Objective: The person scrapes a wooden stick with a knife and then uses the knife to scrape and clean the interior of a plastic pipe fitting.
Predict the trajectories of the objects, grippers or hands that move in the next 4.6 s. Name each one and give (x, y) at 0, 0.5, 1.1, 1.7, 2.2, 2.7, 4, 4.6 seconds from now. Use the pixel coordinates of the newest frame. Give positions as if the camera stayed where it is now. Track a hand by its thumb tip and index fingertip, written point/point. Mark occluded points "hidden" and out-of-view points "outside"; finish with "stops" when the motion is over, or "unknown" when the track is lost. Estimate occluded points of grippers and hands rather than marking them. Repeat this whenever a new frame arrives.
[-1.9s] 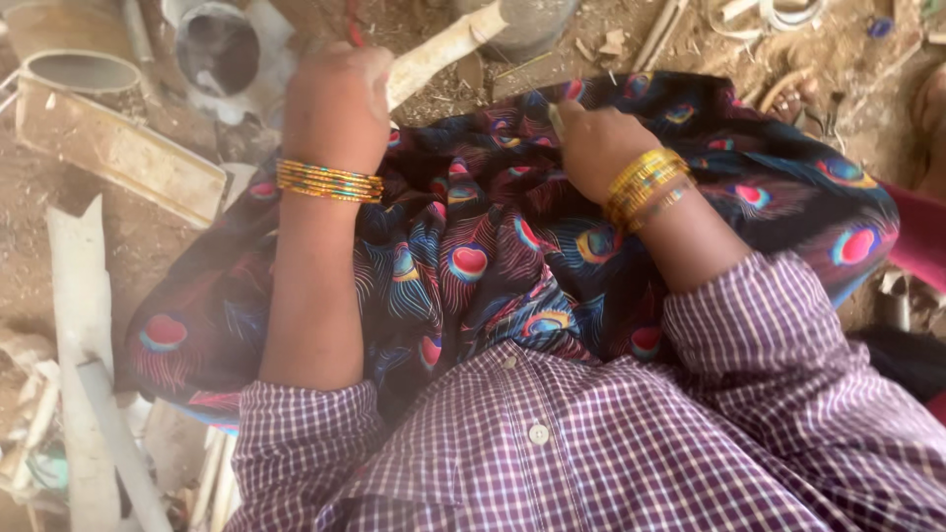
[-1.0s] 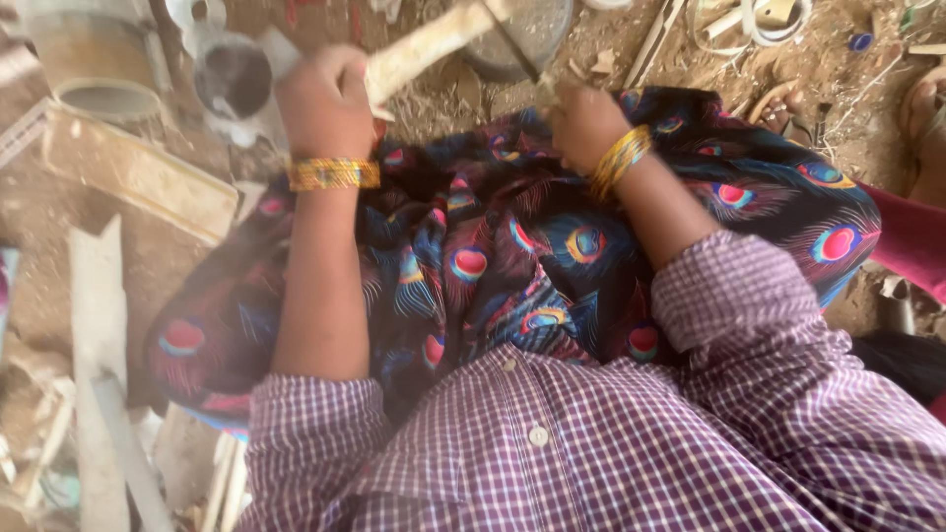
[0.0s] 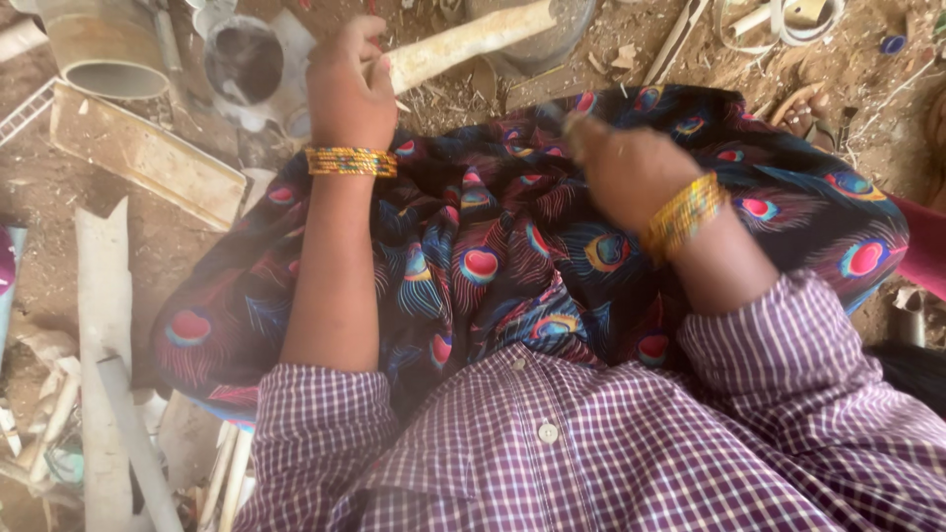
cream plastic pipe strip: (466, 41) (461, 42) (476, 81) (470, 77) (433, 20) (439, 26) (460, 32) (466, 32)
knife with wrapped handle: (547, 112) (530, 96) (490, 136) (493, 133) (500, 100) (515, 128) (480, 109) (473, 114)
left hand: (386, 56)/(380, 22) (385, 62)/(385, 18) (396, 73)/(398, 44) (387, 67)/(394, 44) (343, 37)/(342, 22) (367, 53)/(369, 45) (377, 61)/(391, 50) (399, 63)/(396, 54)
right hand: (582, 152)/(577, 125) (580, 152)/(568, 129) (538, 181)/(531, 137) (547, 179)/(534, 139) (564, 163)/(551, 117) (549, 176)/(542, 133) (546, 162)/(529, 122) (535, 166)/(517, 120)

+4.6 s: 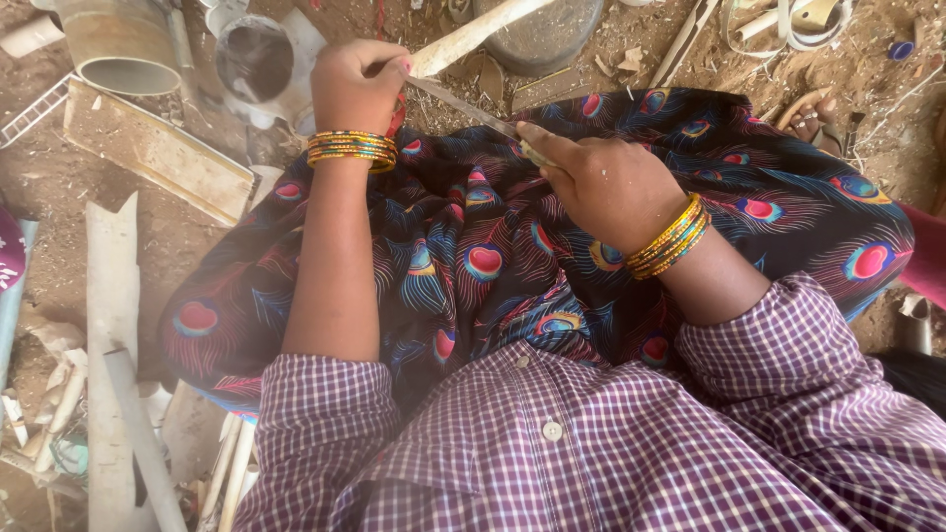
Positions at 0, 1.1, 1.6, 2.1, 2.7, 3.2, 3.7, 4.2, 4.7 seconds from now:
cream plastic pipe strip: (473, 33) (480, 18) (475, 13) (468, 44) (467, 46) (457, 39) (458, 57) (453, 50) (449, 49)
knife with wrapped handle: (480, 115) (510, 104) (580, 88) (550, 117) (572, 111) (557, 73) (554, 81) (566, 91) (535, 81)
left hand: (406, 62)/(403, 54) (396, 57)/(393, 67) (410, 73)/(404, 59) (403, 77)/(397, 68) (412, 68)/(404, 65) (398, 69)/(391, 67) (417, 78)/(410, 73) (397, 76)/(393, 71) (393, 76)/(388, 75)
right hand: (541, 167)/(523, 121) (570, 151)/(562, 120) (597, 124)/(593, 95) (579, 132)/(572, 109) (587, 127)/(588, 110) (590, 127)/(589, 115) (586, 119)/(592, 110) (584, 135)/(591, 129) (566, 129)/(578, 104)

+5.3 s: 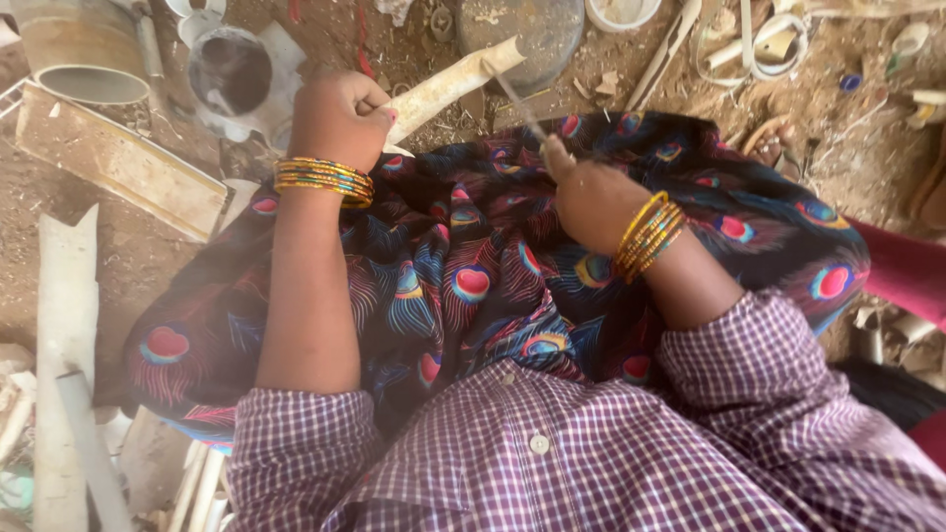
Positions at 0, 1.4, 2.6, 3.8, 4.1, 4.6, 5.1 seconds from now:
cream plastic pipe strip: (449, 84) (458, 85) (462, 83) (465, 91) (472, 95) (468, 91) (441, 16)
knife with wrapped handle: (523, 109) (560, 117) (551, 99) (538, 123) (561, 116) (554, 110) (560, 119)
left hand: (390, 107)/(383, 105) (396, 110)/(386, 106) (402, 116)/(395, 111) (415, 122)/(407, 115) (426, 131)/(421, 125) (419, 124)/(413, 115) (398, 77)/(388, 75)
right hand: (570, 179)/(563, 132) (582, 161)/(575, 132) (579, 168)/(578, 142) (581, 174)/(570, 142) (586, 170)/(574, 127) (585, 157)/(577, 132) (572, 137)/(565, 125)

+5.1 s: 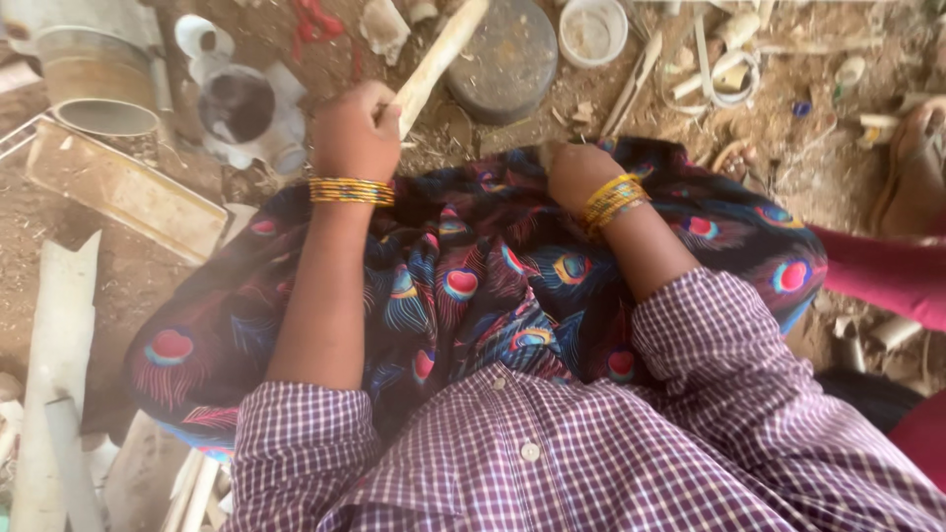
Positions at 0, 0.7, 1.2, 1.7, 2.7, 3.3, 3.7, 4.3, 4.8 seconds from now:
cream plastic pipe strip: (439, 56) (462, 89) (520, 58) outside hidden hidden hidden hidden hidden
knife with wrapped handle: (541, 151) (544, 146) hidden hidden (754, 201) (596, 133) (579, 119) (592, 119) (657, 123)
long dirty brown pipe with elbow: (487, 8) (487, 8) (487, 8) (487, 8) (487, 8) (487, 8) outside outside (488, 78)
left hand: (401, 105)/(392, 103) (426, 134)/(424, 128) (472, 100)/(468, 91) (21, 491)/(33, 428) (537, 272)/(538, 269) outside outside (453, 81)/(419, 77) (400, 89)/(401, 104)
right hand: (552, 166)/(546, 156) (552, 165)/(553, 151) (605, 229)/(619, 205) (658, 208)/(667, 192) (758, 295)/(737, 284) (641, 217)/(642, 167) (622, 200)/(622, 152) (643, 217)/(645, 164) (674, 212)/(671, 221)

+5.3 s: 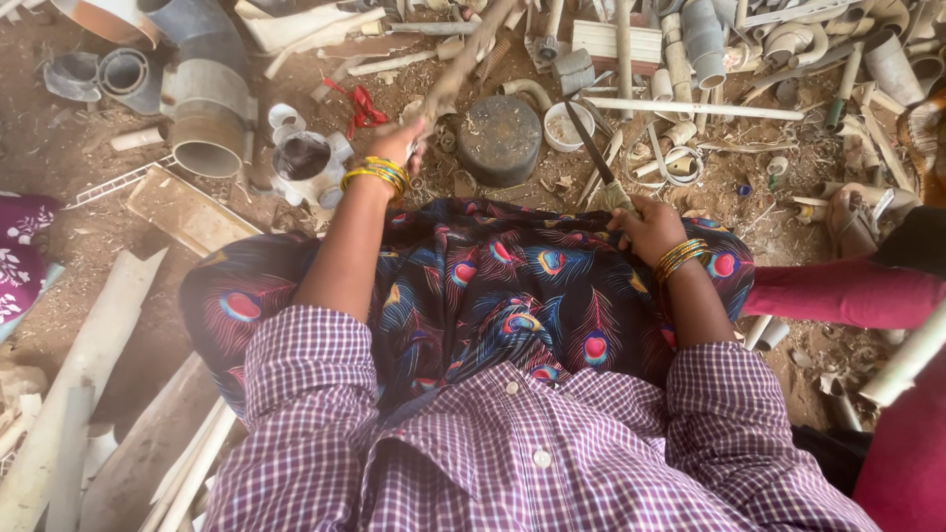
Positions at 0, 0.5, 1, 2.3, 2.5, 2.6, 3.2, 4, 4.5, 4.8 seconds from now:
knife with wrapped handle: (596, 155) (618, 140) (584, 71) (524, 73) (505, 77) (485, 87) (615, 45) (503, 83) (468, 105) (459, 117)
long dirty brown pipe with elbow: (470, 53) (477, 64) (521, 119) (518, 147) (527, 143) (535, 134) (504, 88) (492, 96) (509, 92) (508, 91)
left hand: (423, 121)/(420, 137) (410, 113)/(404, 133) (418, 140)/(410, 157) (437, 147)/(425, 157) (443, 153)/(435, 161) (450, 161)/(441, 166) (421, 124)/(424, 144) (428, 124)/(437, 146) (451, 137)/(449, 171) (458, 140)/(456, 174)
right hand: (614, 209)/(614, 219) (629, 191)/(626, 199) (554, 126)/(569, 113) (507, 136)/(518, 113) (492, 134)/(500, 114) (467, 151)/(479, 129) (618, 76)/(634, 73) (470, 143)/(475, 127) (471, 154)/(483, 140) (474, 159)/(482, 146)

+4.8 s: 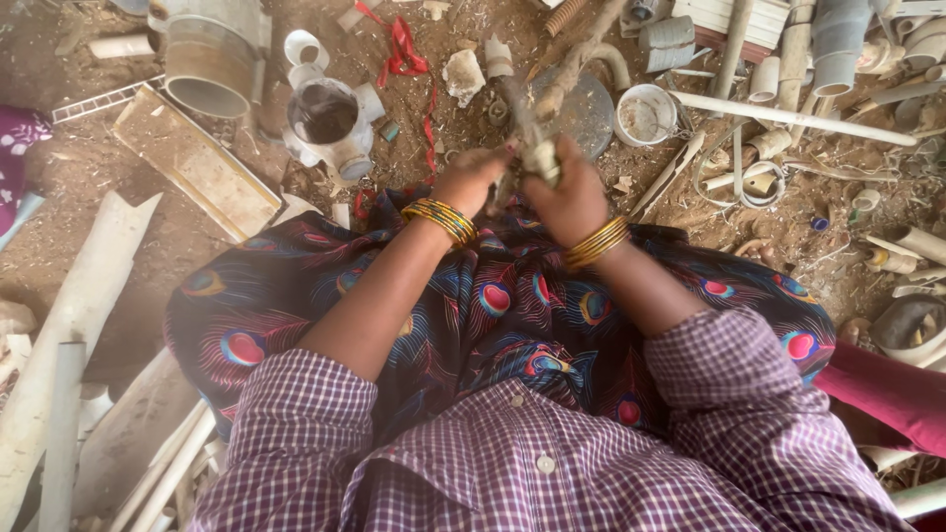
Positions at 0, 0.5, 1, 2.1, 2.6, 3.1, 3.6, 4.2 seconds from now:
knife with wrapped handle: (522, 114) (563, 90) (587, 87) (600, 83) (572, 102) (561, 103) (577, 98) (573, 97)
left hand: (517, 147)/(506, 185) (515, 142)/(513, 181) (515, 151)/(511, 152) (528, 178)/(531, 160) (534, 194)/(533, 174) (546, 226)/(543, 174) (548, 199)/(534, 158) (539, 197)/(542, 155)
right hand: (531, 171)/(545, 156) (529, 169)/(538, 144) (544, 165)/(556, 138) (560, 164)/(568, 139) (551, 199)/(575, 166) (553, 205)/(571, 167) (547, 205)/(571, 155) (546, 200)/(567, 155)

